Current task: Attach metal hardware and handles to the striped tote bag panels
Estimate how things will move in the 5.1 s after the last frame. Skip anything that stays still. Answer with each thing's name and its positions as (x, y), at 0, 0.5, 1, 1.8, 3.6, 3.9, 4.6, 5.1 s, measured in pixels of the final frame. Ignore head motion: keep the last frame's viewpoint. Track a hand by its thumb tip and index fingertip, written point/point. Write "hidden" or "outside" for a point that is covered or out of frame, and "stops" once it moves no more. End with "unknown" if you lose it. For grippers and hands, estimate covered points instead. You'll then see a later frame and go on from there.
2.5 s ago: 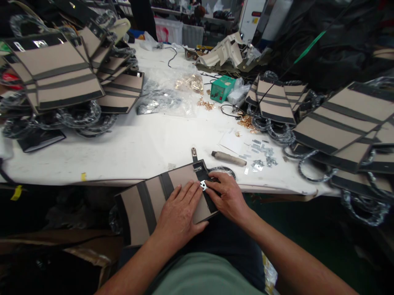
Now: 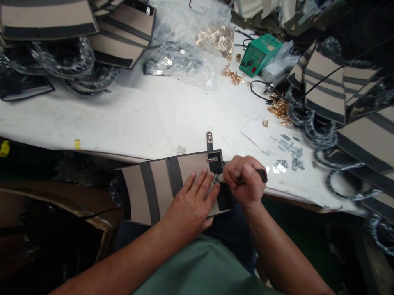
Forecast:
beige striped bag panel with clasp straps: (174, 187) (173, 190) (172, 191) (165, 198) hidden hidden (240, 214) (250, 209)
awl with tape-wrapped handle: (244, 176) (240, 173) (225, 177) (219, 184) hidden hidden (200, 154) (235, 180)
square silver lock backing plate: (216, 179) (215, 180) hidden hidden hidden hidden (198, 188) (201, 183)
left hand: (213, 217)/(220, 186) (214, 220)/(220, 187) (212, 219)/(219, 187) (210, 226)/(214, 194) unknown
right hand: (244, 166)/(240, 179) (265, 157)/(257, 170) (213, 167)/(219, 178) (202, 182)/(212, 195) unknown

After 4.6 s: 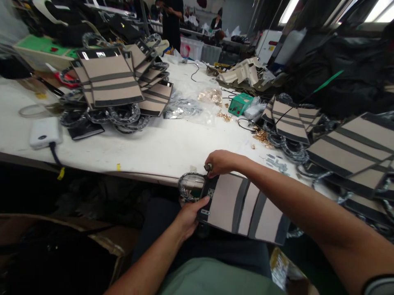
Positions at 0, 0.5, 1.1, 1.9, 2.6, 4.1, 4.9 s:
beige striped bag panel with clasp straps: (244, 208) (250, 201) (245, 196) (241, 204) (249, 204) (252, 217) (251, 207)
awl with tape-wrapped handle: (210, 167) (236, 179) (214, 187) (220, 174) (234, 177) (233, 137) (233, 137)
square silver lock backing plate: (211, 193) (213, 187) hidden hidden (212, 190) (213, 201) (214, 191)
left hand: (211, 199)/(212, 199) (215, 189)/(215, 192) (213, 186)/(214, 189) (211, 191)/(212, 193) (213, 193)/(213, 195) (214, 183)/(213, 169) (214, 174)/(217, 164)
right hand: (211, 176)/(210, 173) (239, 160)/(238, 173) (203, 175)/(210, 185) (205, 167)/(212, 179) (229, 167)/(230, 178) (226, 180)/(221, 179) (268, 181)/(260, 181)

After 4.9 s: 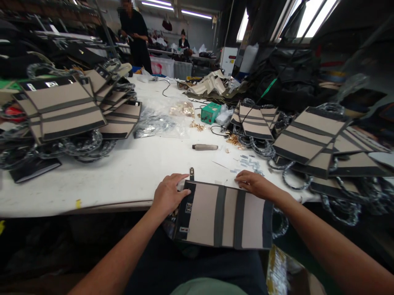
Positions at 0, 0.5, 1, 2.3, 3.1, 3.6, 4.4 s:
beige striped bag panel with clasp straps: (226, 216) (224, 216) (224, 219) (225, 215) (226, 215) (226, 216) (220, 224)
small rectangular silver washer plate: hidden (251, 181) hidden hidden hidden hidden (186, 185)
left hand: (187, 190)/(190, 179) (187, 197)/(191, 187) (188, 193)/(192, 184) (187, 187)/(188, 183) (187, 199)/(190, 185) (188, 200)/(191, 186) (185, 201)/(187, 186)
right hand: (241, 185)/(235, 186) (244, 185)/(241, 187) (245, 185)/(247, 186) (200, 193)/(195, 189) (198, 193)/(194, 188) (198, 195)/(194, 189) (190, 186)/(183, 186)

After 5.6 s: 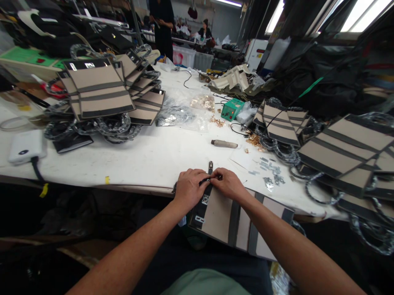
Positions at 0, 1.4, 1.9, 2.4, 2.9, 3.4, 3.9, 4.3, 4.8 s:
beige striped bag panel with clasp straps: (241, 221) (237, 213) (235, 209) (228, 201) (247, 222) (243, 221) (239, 221) (238, 227) (237, 226)
awl with tape-wrapped handle: (224, 144) (227, 175) (219, 173) (220, 177) (227, 167) (232, 168) (221, 168) (208, 162) (210, 166)
left hand: (208, 181)/(211, 177) (207, 180)/(209, 180) (198, 179)/(200, 165) (186, 207)/(196, 209) (210, 196)/(209, 182) (204, 195)/(206, 179) (201, 194)/(204, 179) stops
right hand: (213, 180)/(212, 180) (226, 163)/(226, 173) (213, 167)/(214, 176) (212, 172)/(214, 183) (223, 157)/(223, 168) (227, 158)/(226, 169) (215, 158)/(219, 170) (196, 157)/(202, 166) (200, 163)/(206, 170)

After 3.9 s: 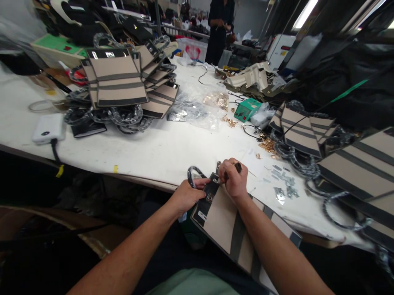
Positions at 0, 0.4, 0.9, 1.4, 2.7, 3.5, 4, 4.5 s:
beige striped bag panel with clasp straps: (245, 232) (240, 239) (238, 239) (238, 233) hidden (228, 267) (223, 226) (218, 215)
awl with tape-wrapped handle: (231, 172) (218, 163) (220, 167) (236, 169) hidden hidden (234, 167) (234, 167)
left hand: (206, 196)/(211, 179) (205, 197)/(210, 180) (204, 197)/(211, 180) (206, 196)/(211, 180) (151, 220)/(130, 162) (201, 205)/(194, 182) (189, 171)/(204, 174) (190, 172)/(201, 172)
right hand: (226, 161)/(229, 173) (205, 157)/(211, 167) (209, 163)/(215, 172) (224, 161)/(226, 172) (388, 247)/(321, 187) (248, 201)/(255, 167) (258, 178)/(240, 173) (250, 178)/(237, 183)

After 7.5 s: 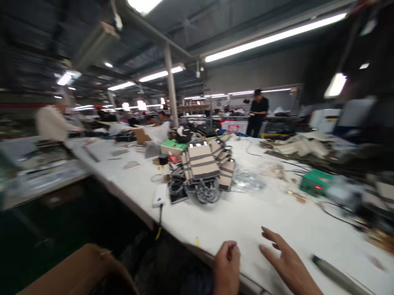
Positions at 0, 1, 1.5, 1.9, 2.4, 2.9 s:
right hand: (261, 244)/(261, 228) outside outside unknown

